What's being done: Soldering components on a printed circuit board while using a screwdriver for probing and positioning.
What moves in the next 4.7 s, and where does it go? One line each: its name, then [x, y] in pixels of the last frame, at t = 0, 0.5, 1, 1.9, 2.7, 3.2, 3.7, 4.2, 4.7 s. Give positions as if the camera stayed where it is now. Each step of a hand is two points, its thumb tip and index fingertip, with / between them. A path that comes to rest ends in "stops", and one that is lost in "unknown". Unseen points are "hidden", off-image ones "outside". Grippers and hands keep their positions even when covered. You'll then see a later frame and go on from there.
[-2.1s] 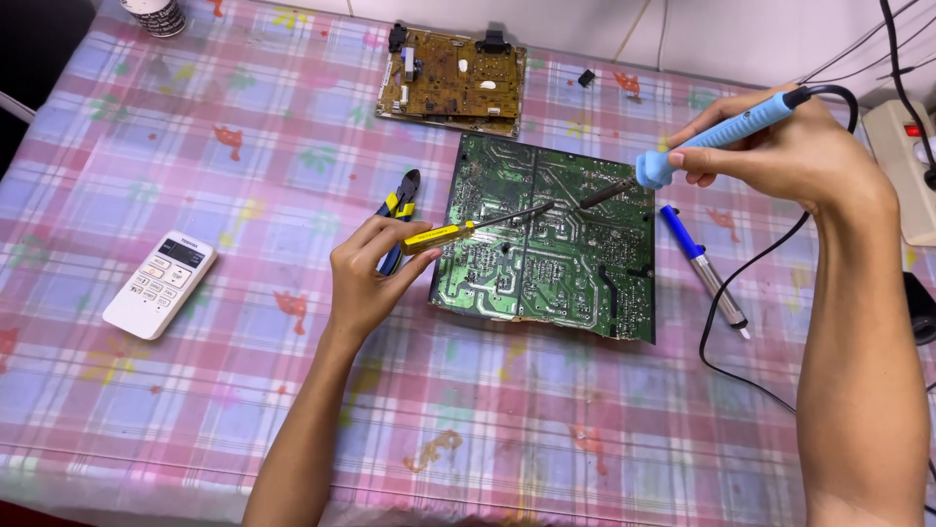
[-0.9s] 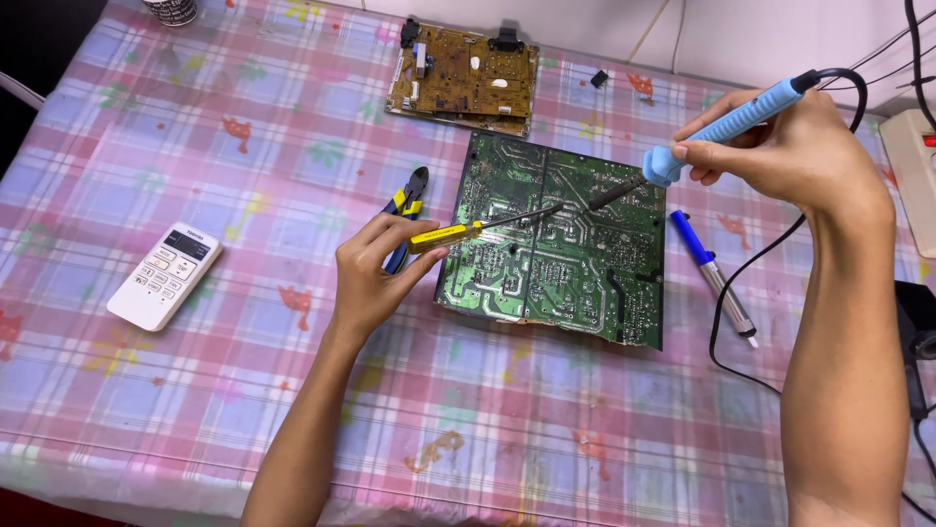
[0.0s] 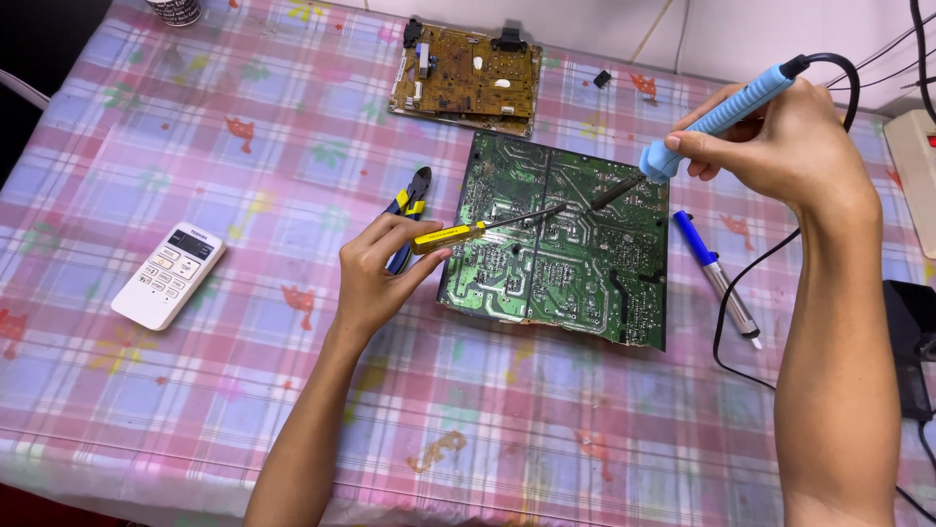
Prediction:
light blue soldering iron: [684, 143] [688, 155] [692, 291] [649, 311] [651, 314] [652, 313] [654, 312] [666, 310] [667, 310]
yellow-handled screwdriver: [480, 228] [480, 230] [473, 217] [498, 243] [516, 253] [513, 252] [516, 254] [514, 252] [499, 250]
left hand: [448, 249]/[439, 226] [447, 250]/[440, 229] [450, 245]/[440, 226] [474, 268]/[462, 248] [492, 278]/[481, 261] [494, 280]/[480, 262] [496, 283]/[485, 264] [496, 282]/[482, 265] [476, 271]/[477, 246]
right hand: [673, 143]/[677, 144] [676, 153]/[677, 146] [693, 293]/[702, 285] [639, 321]/[641, 313] [641, 322]/[644, 317] [641, 323]/[643, 317] [642, 321]/[647, 315] [651, 317]/[659, 313] [653, 317]/[661, 314]

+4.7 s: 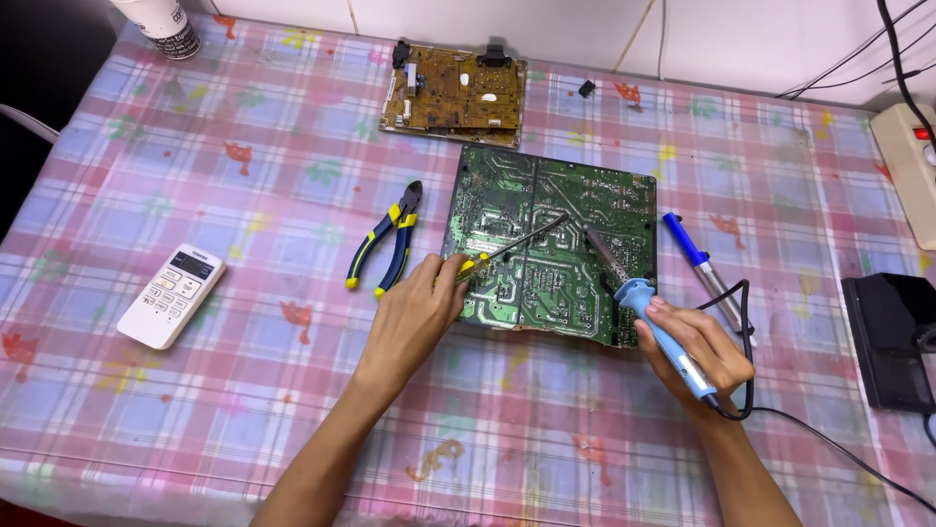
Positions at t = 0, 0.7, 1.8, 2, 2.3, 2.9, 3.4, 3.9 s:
light blue soldering iron: [649, 312] [660, 306] [668, 301] [669, 302] [662, 302] [663, 302] [674, 293] [665, 298]
right hand: [637, 319]/[644, 316] [648, 312]/[657, 307] [665, 304]/[679, 296] [667, 305]/[680, 294] [656, 306]/[668, 297] [656, 306]/[670, 297] [672, 296]/[682, 287] [662, 301]/[671, 293]

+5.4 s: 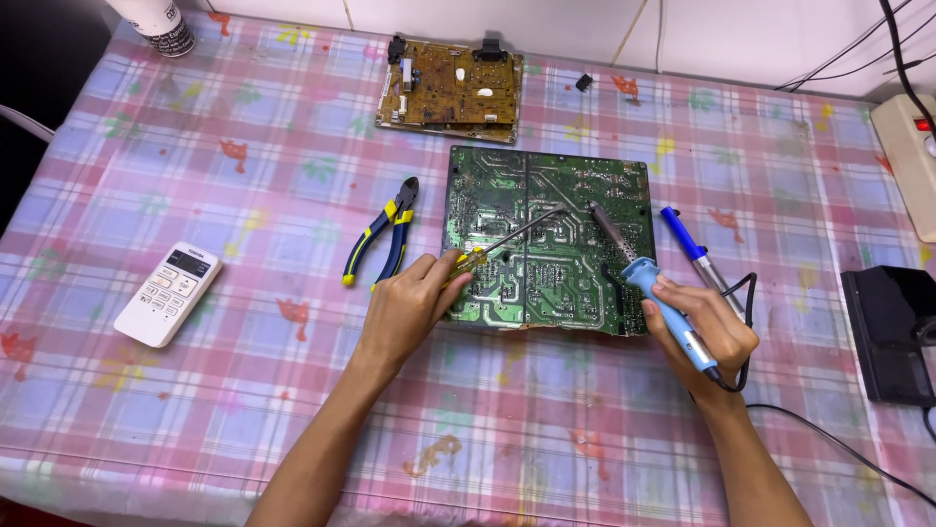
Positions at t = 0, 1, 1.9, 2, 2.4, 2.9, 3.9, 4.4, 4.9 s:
light blue soldering iron: [654, 293] [643, 301] [654, 290] [656, 291] [657, 291] [674, 282] [689, 270] stops
right hand: [646, 296]/[650, 294] [633, 308]/[634, 303] [652, 296]/[661, 290] [653, 297]/[663, 292] [652, 298]/[661, 288] [680, 282]/[686, 276] [703, 261]/[701, 269] [695, 268]/[699, 267] [687, 274]/[695, 266]

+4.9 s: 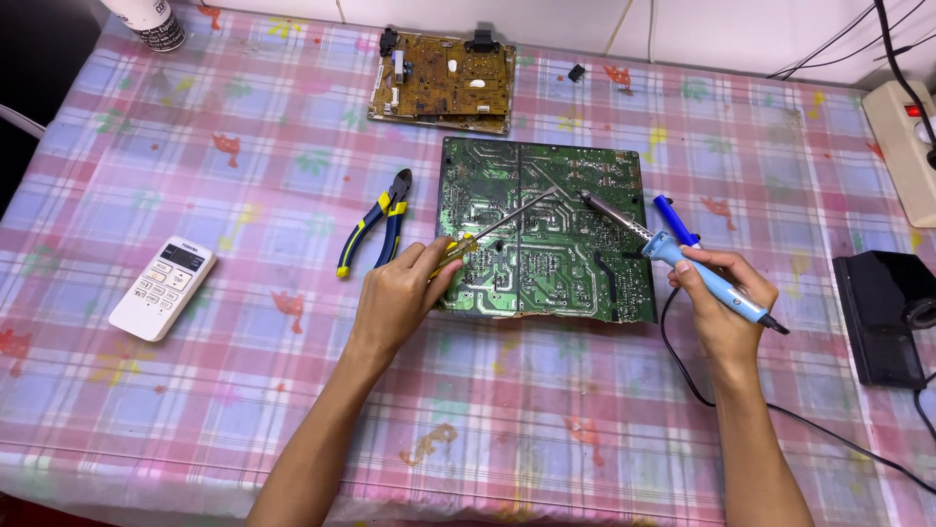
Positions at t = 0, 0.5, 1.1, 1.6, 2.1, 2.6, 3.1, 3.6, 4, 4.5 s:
light blue soldering iron: [680, 261] [691, 264] [691, 258] [686, 258] [685, 261] [708, 259] [648, 272] [611, 274] stops
yellow-handled screwdriver: [471, 242] [464, 237] [463, 235] [453, 231] [422, 214] [400, 233] [416, 225] [406, 207] [445, 233] [446, 234]
left hand: [456, 263]/[449, 241] [451, 259]/[443, 238] [451, 259]/[441, 239] [442, 253]/[432, 232] [418, 239]/[399, 218] [394, 248]/[377, 249] [415, 239]/[399, 230] [400, 230]/[390, 215] [437, 254]/[427, 233] [437, 255]/[427, 235]
right hand: [680, 261]/[688, 252] [694, 262]/[699, 254] [701, 257]/[699, 251] [696, 256]/[696, 249] [697, 259]/[696, 255] [728, 259]/[727, 257] [651, 272]/[656, 267] [602, 282]/[610, 272] [602, 287]/[605, 278] [612, 278]/[616, 271]

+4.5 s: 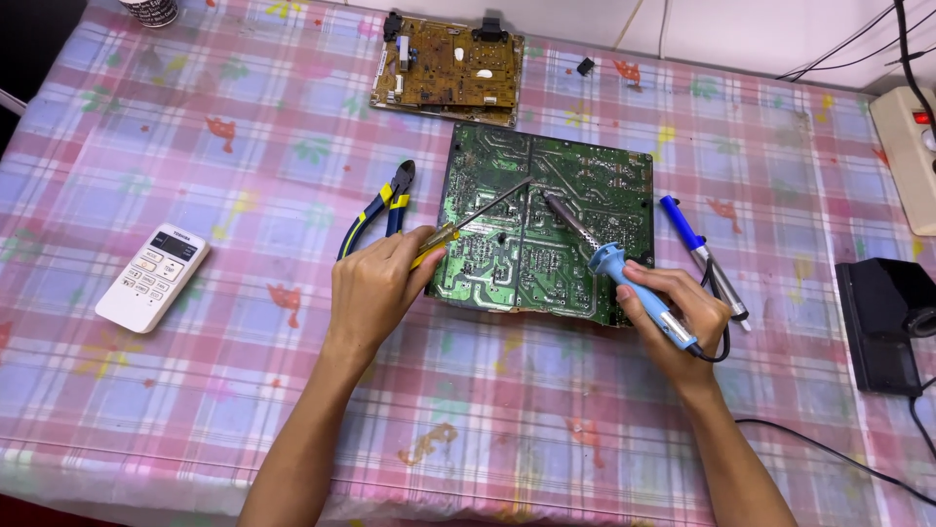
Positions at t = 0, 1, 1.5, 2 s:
light blue soldering iron: [622, 275] [612, 282] stops
right hand: [621, 282]/[626, 274] [608, 297]/[607, 288] [599, 299]/[596, 294] [603, 302]/[605, 290]

